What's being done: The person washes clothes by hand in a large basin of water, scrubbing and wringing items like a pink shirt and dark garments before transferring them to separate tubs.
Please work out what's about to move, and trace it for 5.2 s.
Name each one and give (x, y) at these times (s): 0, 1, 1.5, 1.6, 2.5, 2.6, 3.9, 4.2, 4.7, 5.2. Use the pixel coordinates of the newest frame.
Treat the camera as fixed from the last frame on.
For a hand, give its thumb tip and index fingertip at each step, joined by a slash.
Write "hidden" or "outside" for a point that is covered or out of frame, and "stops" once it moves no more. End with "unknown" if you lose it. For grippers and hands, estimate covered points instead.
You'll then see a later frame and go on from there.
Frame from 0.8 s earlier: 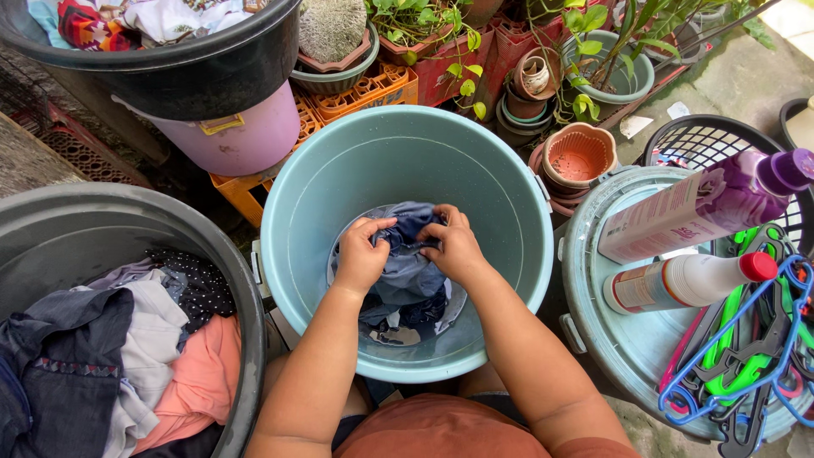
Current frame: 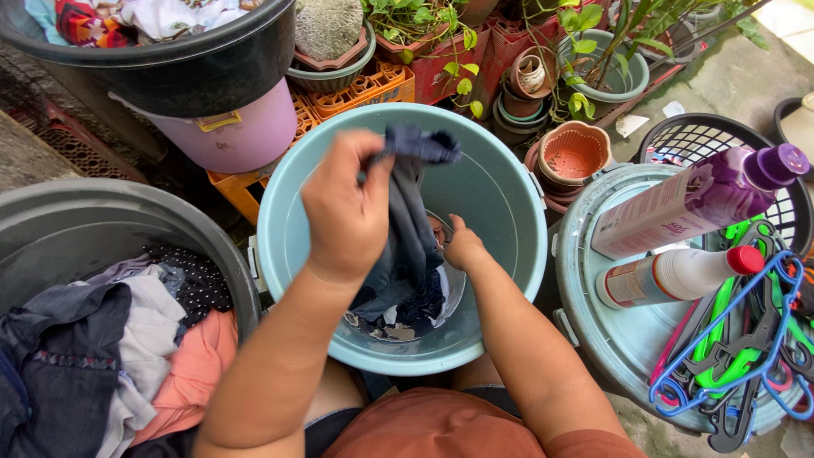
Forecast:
dark blue-gray garment: (402, 223) (392, 263) (393, 260) (393, 254) (384, 239) (383, 235) (397, 242) (400, 247) (395, 244) (390, 255)
left hand: (385, 162)/(377, 152) (420, 264)/(403, 243) (390, 239)/(381, 232) (372, 236)/(363, 232) (399, 261)/(395, 262) (404, 265)/(403, 261) (394, 250)/(385, 224) (368, 224)/(359, 220) (397, 242)/(392, 226) (399, 249)/(391, 229)
right hand: (441, 246)/(452, 214) (418, 232)/(416, 226) (422, 239)/(421, 216) (444, 225)/(442, 209) (427, 219)/(421, 213) (435, 217)/(427, 209) (418, 220)/(413, 217) (442, 213)/(436, 204) (445, 208)/(443, 202) (443, 220)/(443, 214)

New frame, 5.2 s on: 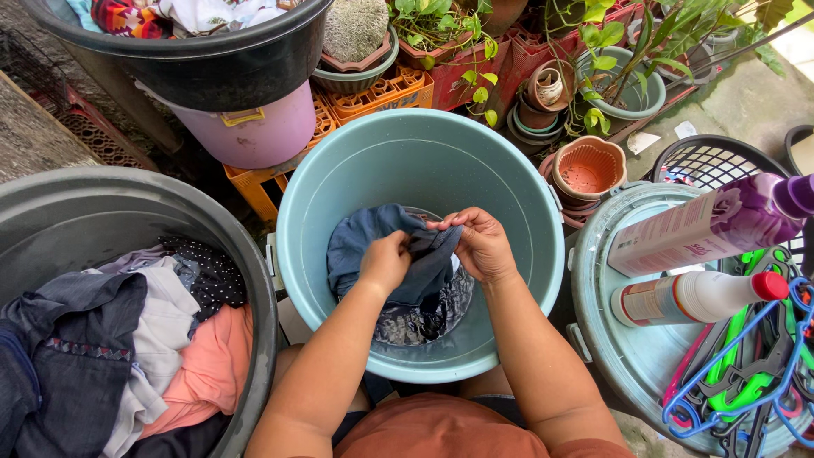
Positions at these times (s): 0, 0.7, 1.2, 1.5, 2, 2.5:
left hand: (410, 251)/(403, 231) (401, 233)/(395, 230) (390, 236)/(387, 231) (385, 226)/(385, 231) (398, 233)/(374, 221) (412, 250)/(406, 248)
right hand: (459, 226)/(459, 220) (427, 227)/(425, 226) (461, 207)/(465, 207) (433, 232)/(443, 212) (452, 214)/(451, 210) (444, 221)/(440, 217)

